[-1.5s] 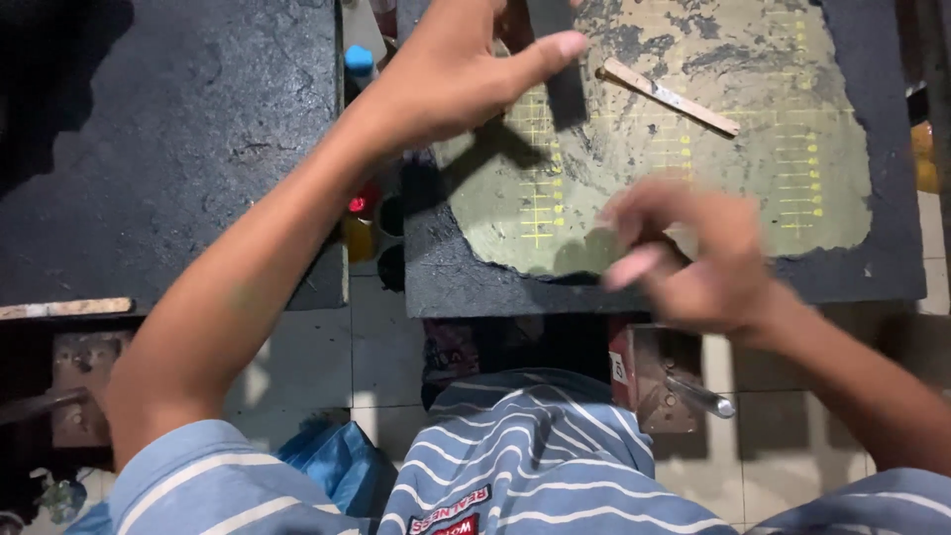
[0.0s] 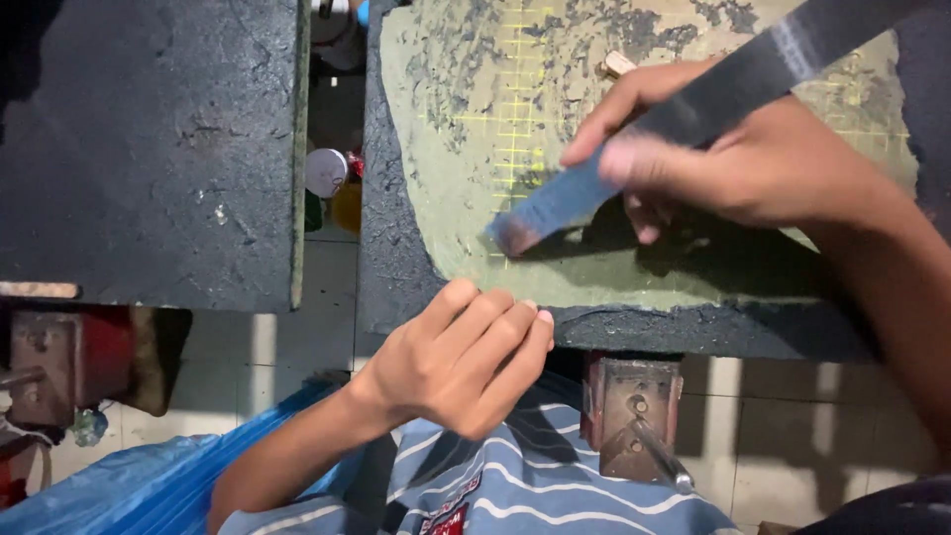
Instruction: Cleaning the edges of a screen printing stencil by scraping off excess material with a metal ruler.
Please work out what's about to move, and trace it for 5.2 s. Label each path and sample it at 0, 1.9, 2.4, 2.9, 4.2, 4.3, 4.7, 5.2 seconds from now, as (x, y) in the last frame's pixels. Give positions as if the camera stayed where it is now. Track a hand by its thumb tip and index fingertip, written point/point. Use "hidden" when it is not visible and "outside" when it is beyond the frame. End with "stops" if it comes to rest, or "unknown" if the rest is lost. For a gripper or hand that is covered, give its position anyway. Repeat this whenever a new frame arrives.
long metal ruler: (728, 92) hidden hidden (751, 202) (726, 183) (733, 180) (742, 195) (724, 215)
left hand: (553, 328)/(542, 322) (555, 348)/(543, 338) (581, 332)/(565, 266) (568, 291)/(539, 313) (588, 310)/(551, 343) (589, 310)/(564, 320) (589, 316)/(568, 317) (595, 341)/(578, 331)

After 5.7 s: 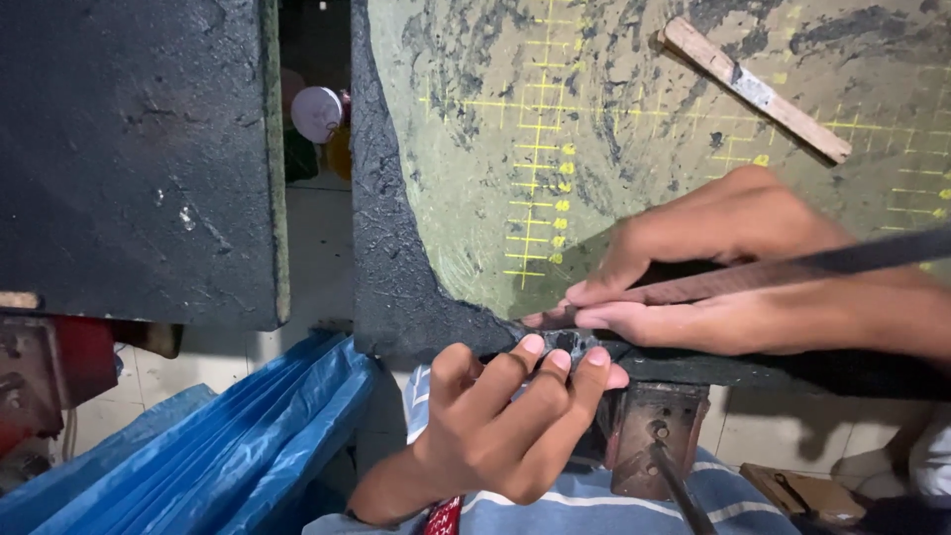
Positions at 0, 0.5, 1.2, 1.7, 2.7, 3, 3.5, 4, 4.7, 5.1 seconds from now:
long metal ruler: (773, 273) (768, 252) (822, 183) (660, 131) (672, 128) (741, 198) outside outside outside outside
left hand: (625, 381)/(601, 368) (615, 390)/(597, 363) (544, 339)/(594, 346) (529, 453)/(536, 432) (511, 438)/(519, 423) (565, 434)/(560, 395) (646, 341)/(603, 362) (661, 375)/(609, 375) (613, 337)/(609, 390) (647, 346)/(631, 375)
right hand: (588, 327)/(592, 317) (618, 313)/(626, 306) (681, 188)/(655, 206) (556, 167)/(618, 271) (590, 127)/(638, 252) (658, 201)/(657, 312) outside/(884, 184) (744, 295)/(698, 278) (751, 243)/(694, 240) (684, 309)/(689, 267)

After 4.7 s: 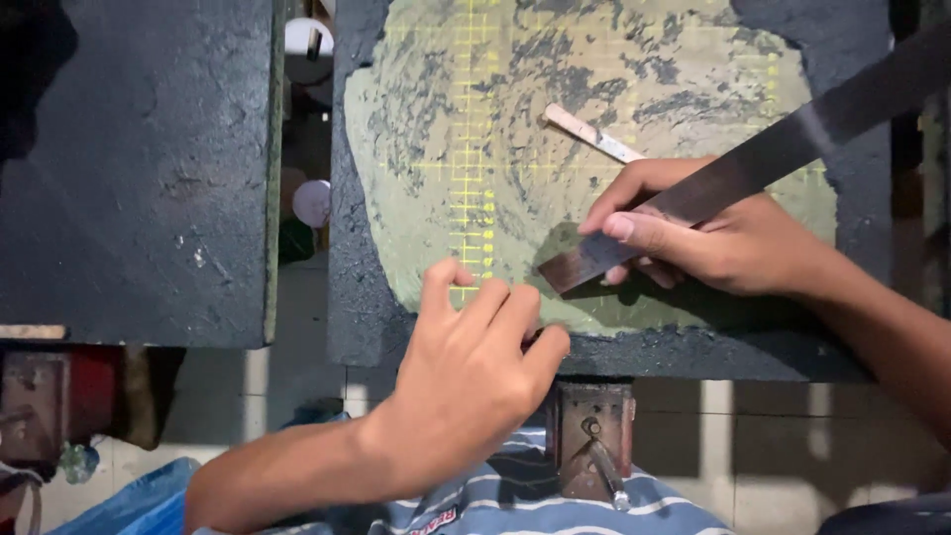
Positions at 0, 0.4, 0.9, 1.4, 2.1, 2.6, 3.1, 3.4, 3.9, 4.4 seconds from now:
long metal ruler: (758, 160) (742, 183) (728, 193) (722, 231) (725, 213) (762, 134) (769, 133) (731, 148) (775, 136) (933, 165)
left hand: (527, 309)/(529, 352) (556, 318)/(548, 344) (550, 332)/(558, 347) (556, 346)/(563, 349) (558, 352)/(565, 351) (606, 369)/(580, 289) (488, 357)/(494, 256) (451, 357)/(445, 320) (448, 316)/(441, 336) (548, 388)/(520, 285)
right hand: (607, 227)/(581, 236) (581, 287)/(583, 257) (578, 287)/(579, 262) (579, 310)/(573, 288) (603, 296)/(598, 286) (659, 165)/(664, 159) (661, 139)/(668, 145) (638, 143)/(657, 153) (653, 123)/(668, 131) (902, 156)/(837, 154)

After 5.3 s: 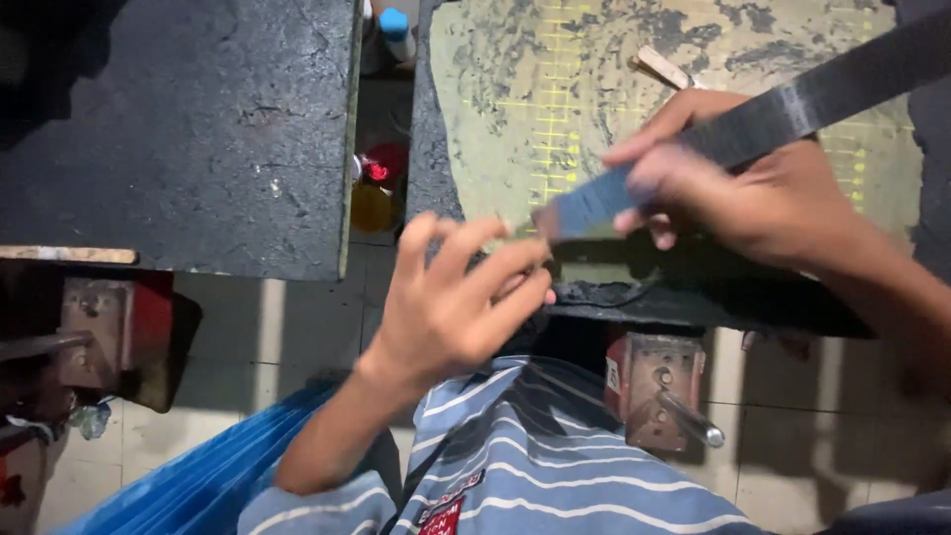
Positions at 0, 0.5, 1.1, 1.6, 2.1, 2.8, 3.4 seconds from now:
long metal ruler: (758, 126) (717, 136) (693, 185) (687, 186) (678, 181) (668, 174) (671, 98)
left hand: (560, 275)/(534, 279) (541, 277)/(530, 283) (537, 287)/(529, 288) (540, 291)/(530, 286) (537, 291)/(528, 288) (530, 285)/(517, 292) (559, 276)/(516, 265)
right hand: (631, 187)/(614, 168) (571, 227)/(575, 207) (557, 238)/(579, 226) (559, 237)/(587, 228) (557, 238)/(599, 228) (562, 242)/(592, 229) (605, 126)/(633, 122)

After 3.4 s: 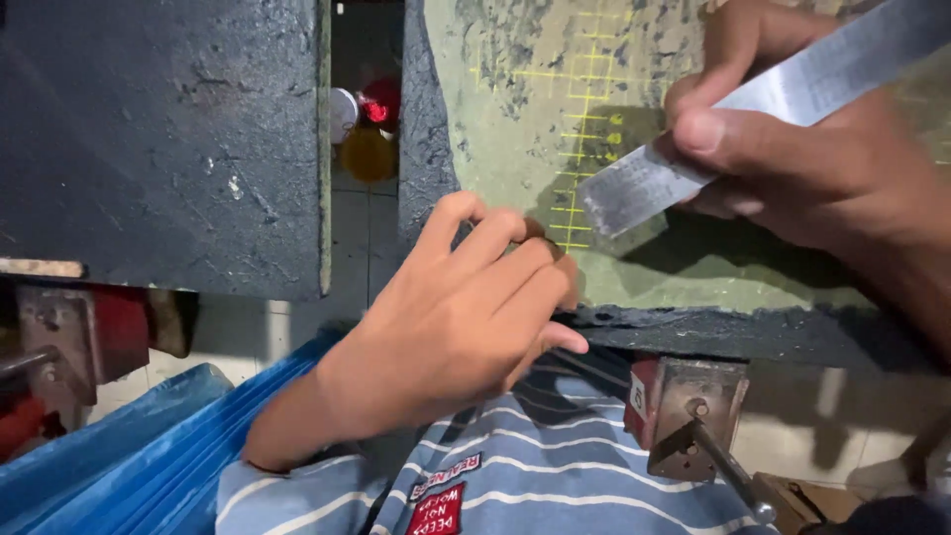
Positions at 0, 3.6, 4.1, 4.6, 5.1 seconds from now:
long metal ruler: (788, 92) outside outside outside outside
left hand: (595, 316)/(540, 301) outside (782, 143)/(856, 83) unknown
right hand: (680, 130)/(717, 119) outside outside outside outside

